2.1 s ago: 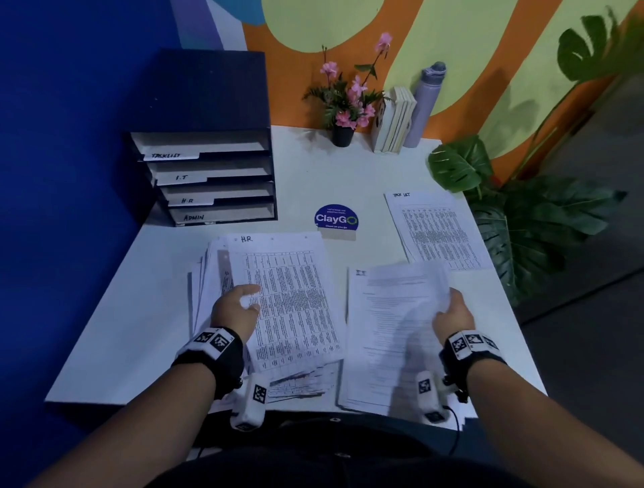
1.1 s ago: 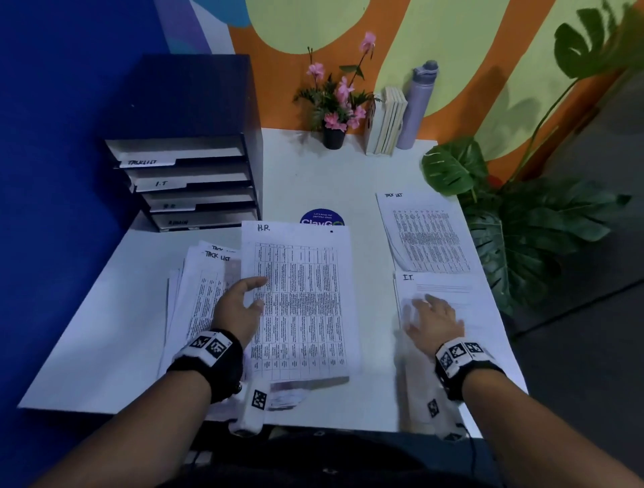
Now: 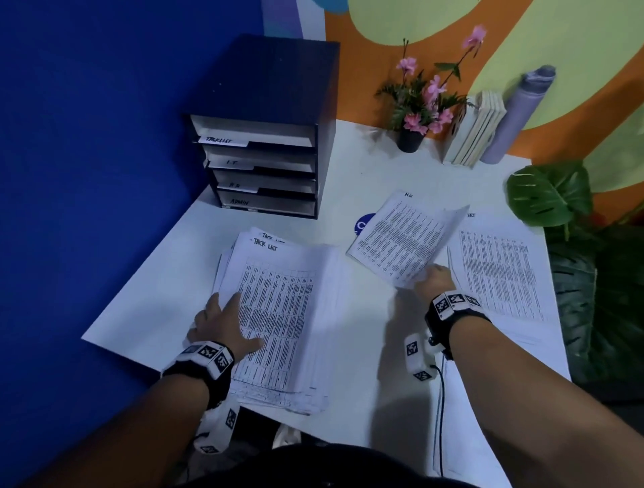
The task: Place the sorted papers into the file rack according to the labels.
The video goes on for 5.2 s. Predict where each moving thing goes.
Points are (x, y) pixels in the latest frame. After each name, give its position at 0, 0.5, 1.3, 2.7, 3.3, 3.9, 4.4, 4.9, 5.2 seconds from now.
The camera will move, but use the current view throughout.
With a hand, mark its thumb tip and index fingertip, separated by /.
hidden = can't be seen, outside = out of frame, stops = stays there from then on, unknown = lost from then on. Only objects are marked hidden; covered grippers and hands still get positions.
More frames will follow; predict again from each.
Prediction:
H.R. sheet with printed table: (402, 239) (390, 235) (383, 236) stops
first bunch of Task List papers: (277, 314) (277, 314) (269, 315) (307, 319) (299, 345) (319, 323) (303, 334) (308, 322) (313, 321)
left hand: (267, 340)/(237, 293) (253, 326)/(237, 283) (229, 296)/(232, 291) (253, 309)/(254, 298) (249, 308)/(237, 290) (232, 297)/(229, 281) (230, 304)/(234, 261) (254, 300)/(256, 298) (252, 298)/(242, 297)
right hand: (419, 284)/(426, 274) (385, 276)/(397, 266) (305, 314)/(321, 312) (360, 331)/(355, 331) (360, 326)/(350, 319) (363, 331)/(363, 329) (357, 335)/(353, 325) (352, 324)/(354, 325) (359, 326)/(359, 312)

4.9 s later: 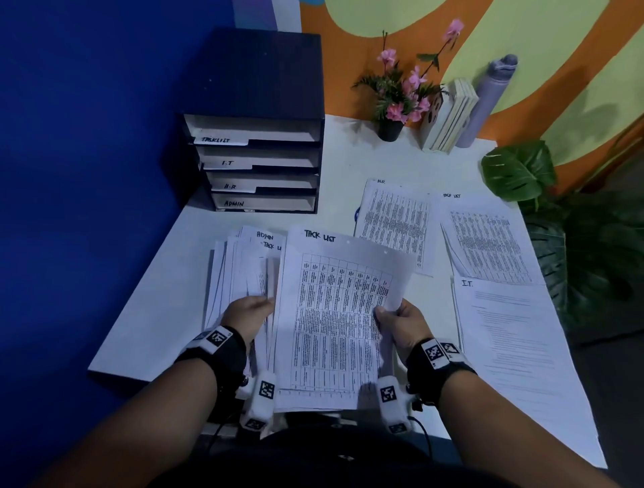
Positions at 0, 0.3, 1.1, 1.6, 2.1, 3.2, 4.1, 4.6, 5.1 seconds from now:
H.R. sheet with printed table: (396, 223) (396, 223) (396, 223) (396, 223) (396, 223) (396, 223) (396, 223) (392, 202) (382, 205)
first bunch of Task List papers: (337, 314) (340, 313) (339, 326) (336, 330) (334, 302) (439, 219) (491, 242) stops
left hand: (278, 300)/(276, 299) (275, 299)/(264, 299) (266, 291)/(262, 282) (260, 275)/(268, 291) (273, 249)/(271, 245) (316, 283)/(307, 259) (296, 311)/(287, 272) (285, 335)/(258, 295) (258, 307)/(248, 298)
right hand: (376, 310)/(379, 311) (383, 311)/(383, 298) (381, 312)/(383, 295) (381, 312)/(377, 295) (384, 278)/(390, 272) (486, 270)/(489, 260) (408, 283)/(402, 270) (387, 261)/(385, 239) (336, 304)/(333, 289)

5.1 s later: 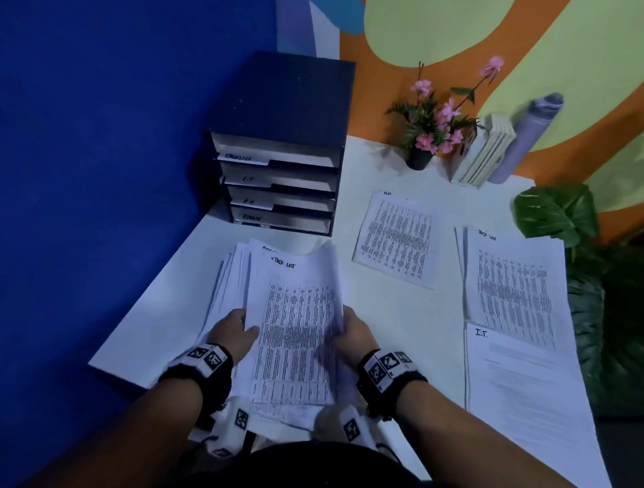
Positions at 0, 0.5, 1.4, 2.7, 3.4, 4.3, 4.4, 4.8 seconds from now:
second bunch of Task List papers: (292, 330) (299, 326) (336, 318) (335, 337) (337, 341) (342, 347) (348, 345) (339, 343)
bunch of I.T. papers with nearly blank cover: hidden hidden hidden hidden (261, 285) (274, 290) (274, 295) (268, 344)
left hand: (256, 326)/(248, 315) (255, 313)/(257, 303) (267, 303)/(265, 300) (252, 324)/(249, 319) (255, 326)/(248, 322) (263, 322)/(262, 300) (255, 323)/(252, 285) (279, 310)/(286, 307)
right hand: (335, 335)/(334, 319) (342, 324)/(352, 329) (378, 323)/(386, 336) (380, 333)/(385, 341) (384, 338)/(391, 344) (385, 341)/(385, 336) (393, 340)/(393, 335) (388, 337)/(386, 329)

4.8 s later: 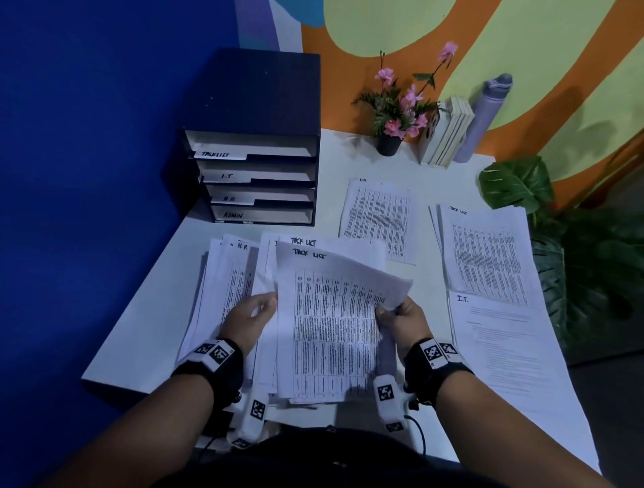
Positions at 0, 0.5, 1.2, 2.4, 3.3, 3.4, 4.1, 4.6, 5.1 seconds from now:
second bunch of Task List papers: (334, 324) (337, 323) (323, 276) (489, 242) stops
bunch of I.T. papers with nearly blank cover: (267, 332) (270, 330) hidden (381, 287) (484, 373) (497, 381) (502, 360) (497, 346) (497, 346)
a few H.R. sheets with printed tables: (233, 287) (233, 287) (233, 287) (233, 287) (233, 287) (233, 287) (233, 287) (233, 287) (295, 331)
left hand: (274, 298)/(281, 294) (279, 299)/(275, 312) (288, 275)/(283, 278) (341, 278)/(327, 240) (314, 305)/(310, 279) (311, 307)/(305, 281) (282, 320)/(272, 296) (287, 346)/(263, 308) (271, 333)/(260, 302)
right hand: (379, 312)/(377, 304) (379, 314)/(376, 306) (379, 306)/(381, 280) (411, 279)/(409, 281) (547, 359)/(551, 332) (559, 371)/(573, 341) (465, 351)/(463, 322) (379, 314)/(386, 294) (331, 314)/(339, 317)

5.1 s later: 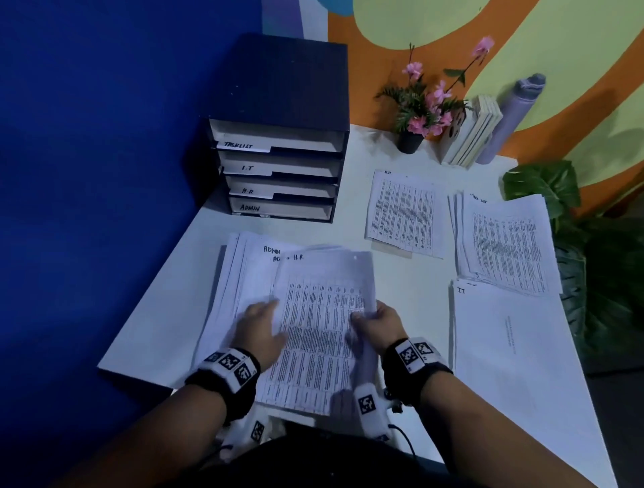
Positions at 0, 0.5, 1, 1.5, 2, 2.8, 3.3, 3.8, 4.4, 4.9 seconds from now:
a few H.R. sheets with printed tables: (317, 332) (336, 322) (325, 279) (409, 229) (418, 214) (412, 221) stops
bunch of Admin papers: (262, 272) (271, 291) (257, 241) (293, 292) (286, 327) (291, 326) (282, 328) (296, 331) (297, 329) (315, 328)
left hand: (289, 331)/(278, 299) (262, 309)/(250, 292) (270, 275)/(265, 274) (245, 294)/(244, 290) (243, 326)/(232, 316) (246, 320)/(239, 326) (228, 320)/(233, 303) (232, 327)/(199, 293) (238, 318)/(227, 310) (223, 310)/(223, 308)
right hand: (350, 315)/(358, 318) (373, 315)/(380, 321) (369, 296)/(380, 277) (452, 258)/(448, 236) (433, 236)/(441, 220) (335, 304)/(349, 309) (320, 300)/(328, 302) (347, 310)/(344, 298) (342, 305)/(340, 300) (357, 303)/(364, 290)

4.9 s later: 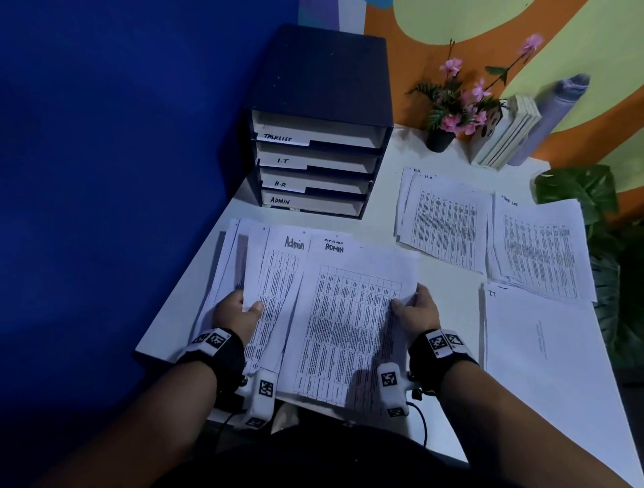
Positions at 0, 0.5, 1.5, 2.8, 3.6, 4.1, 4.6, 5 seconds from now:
bunch of Admin papers: (347, 324) (339, 338) (342, 330) (449, 324) stops
thick bunch of H.R. papers: hidden hidden (289, 245) (321, 322) (323, 308) (356, 280) (334, 311) (326, 330)
left hand: (258, 301)/(257, 299) (265, 297)/(264, 274) (276, 294)/(277, 302) (262, 314)/(240, 283) (262, 293)/(268, 293) (258, 308)/(243, 283) (237, 293)/(232, 283) (242, 287)/(244, 280)
right hand: (390, 301)/(396, 289) (392, 306)/(388, 301) (388, 297)/(386, 281) (373, 310)/(379, 305) (368, 300)/(373, 299) (399, 295)/(401, 277) (382, 303)/(380, 295) (370, 306)/(366, 298)

